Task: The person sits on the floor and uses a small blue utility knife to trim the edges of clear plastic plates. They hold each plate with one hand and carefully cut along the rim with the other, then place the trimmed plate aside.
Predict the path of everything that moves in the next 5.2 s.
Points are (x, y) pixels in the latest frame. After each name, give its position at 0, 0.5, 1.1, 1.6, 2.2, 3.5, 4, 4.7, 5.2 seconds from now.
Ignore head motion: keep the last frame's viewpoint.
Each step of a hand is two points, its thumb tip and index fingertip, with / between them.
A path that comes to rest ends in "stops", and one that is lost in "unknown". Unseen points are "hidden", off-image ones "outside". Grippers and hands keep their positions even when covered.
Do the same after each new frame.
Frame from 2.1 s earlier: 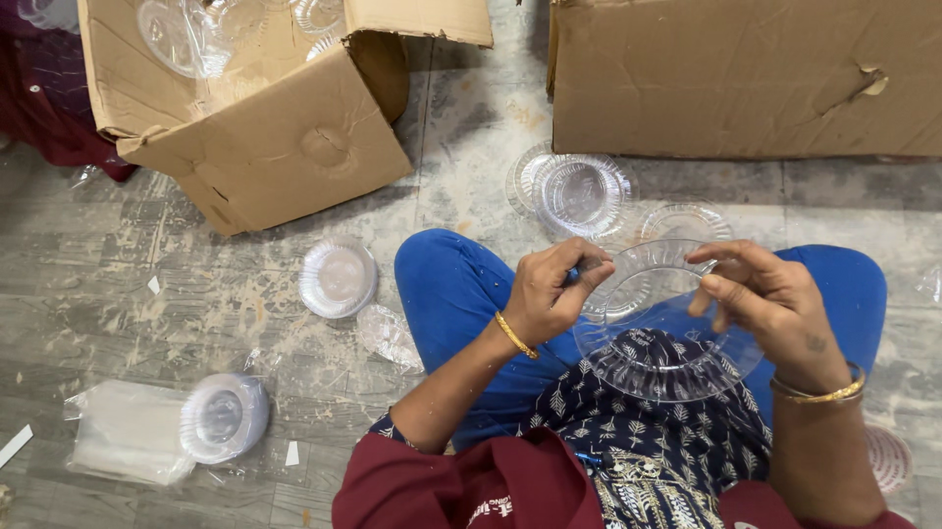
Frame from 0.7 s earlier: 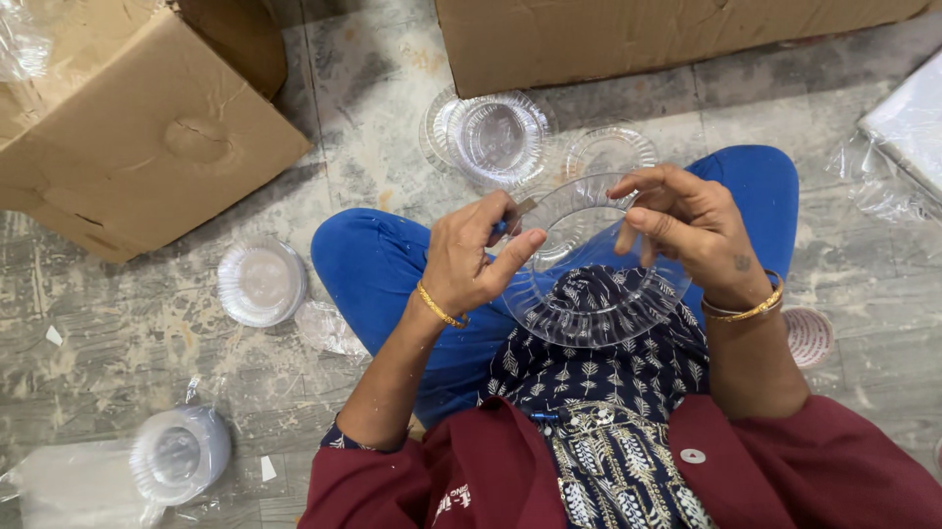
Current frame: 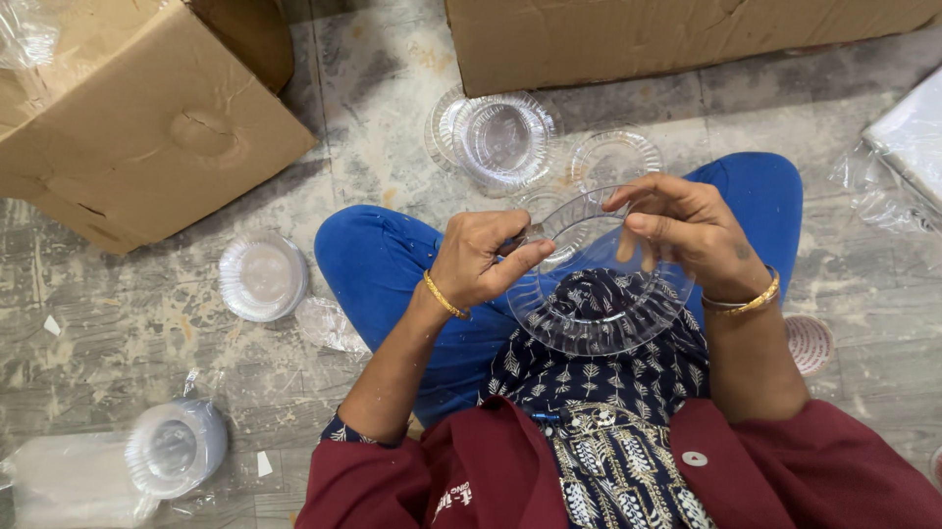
clear plastic plate: (601, 270) (604, 267) (608, 225) (608, 208) (595, 208) (597, 224) (598, 248) (603, 263) (617, 231)
small blue utility knife: (512, 241) (518, 238) (509, 207) (498, 210) (501, 183) (504, 191) (515, 205) (519, 219) (517, 199)
left hand: (547, 249)/(508, 251) (551, 243)/(521, 246) (552, 191)/(543, 161) (537, 187)/(527, 170) (534, 170)/(524, 154) (549, 205)/(526, 180) (557, 213)/(521, 212) (557, 229)/(523, 230) (574, 203)/(541, 202)
right hand: (635, 222)/(614, 205) (632, 212)/(612, 199) (652, 177)/(635, 156) (657, 161)/(648, 140) (648, 163)/(636, 134) (656, 171)/(640, 150) (641, 193)/(623, 172) (640, 200)/(619, 185) (664, 168)/(647, 148)

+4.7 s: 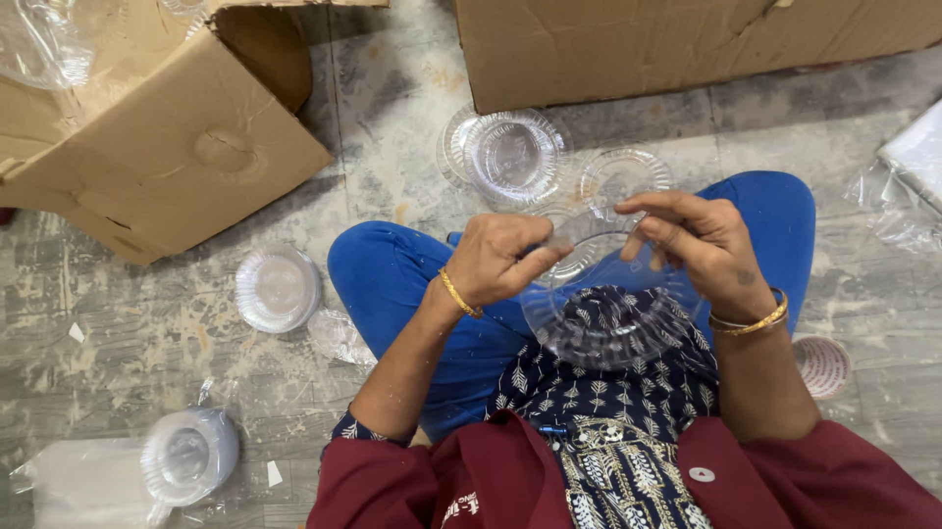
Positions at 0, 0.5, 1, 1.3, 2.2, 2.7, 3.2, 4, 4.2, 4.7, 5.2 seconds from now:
clear plastic plate: (611, 287) (625, 255) (629, 253) (630, 258) (619, 285) (621, 283) (626, 276) (628, 261) (629, 258) (632, 253) (634, 249)
small blue utility knife: (527, 242) (525, 223) (527, 218) (536, 227) (529, 250) (534, 259) (535, 260) (531, 258) (527, 247) stops
left hand: (564, 253)/(531, 253) (582, 228)/(549, 225) (583, 234)/(540, 226) (581, 235)/(559, 232) (566, 263)/(529, 259) (575, 264)/(532, 264) (577, 259)/(536, 263) (578, 260)/(528, 262) (577, 257)/(528, 260) (574, 252)/(531, 253) (579, 251)/(537, 254)
right hand: (648, 225)/(627, 209) (672, 193)/(654, 174) (678, 193)/(660, 173) (678, 196)/(660, 180) (661, 222)/(640, 204) (664, 219)/(645, 202) (675, 211)/(656, 194) (689, 199)/(672, 182) (691, 196)/(672, 178) (696, 195)/(679, 177) (697, 193)/(683, 175)

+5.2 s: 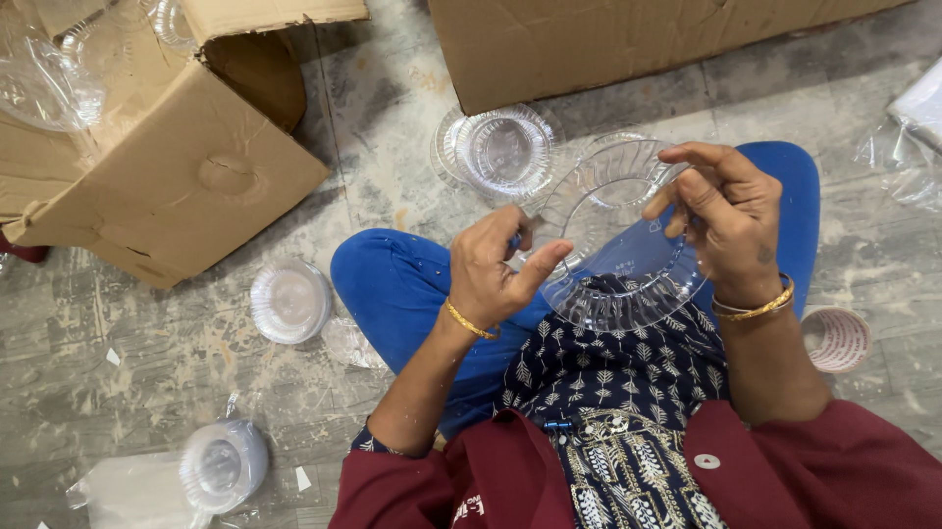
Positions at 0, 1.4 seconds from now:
clear plastic plate: (626, 235) (589, 228)
small blue utility knife: (517, 238) (482, 206)
left hand: (565, 243)/(525, 249) (512, 191)/(516, 190)
right hand: (683, 172)/(668, 155) (662, 155)/(619, 164)

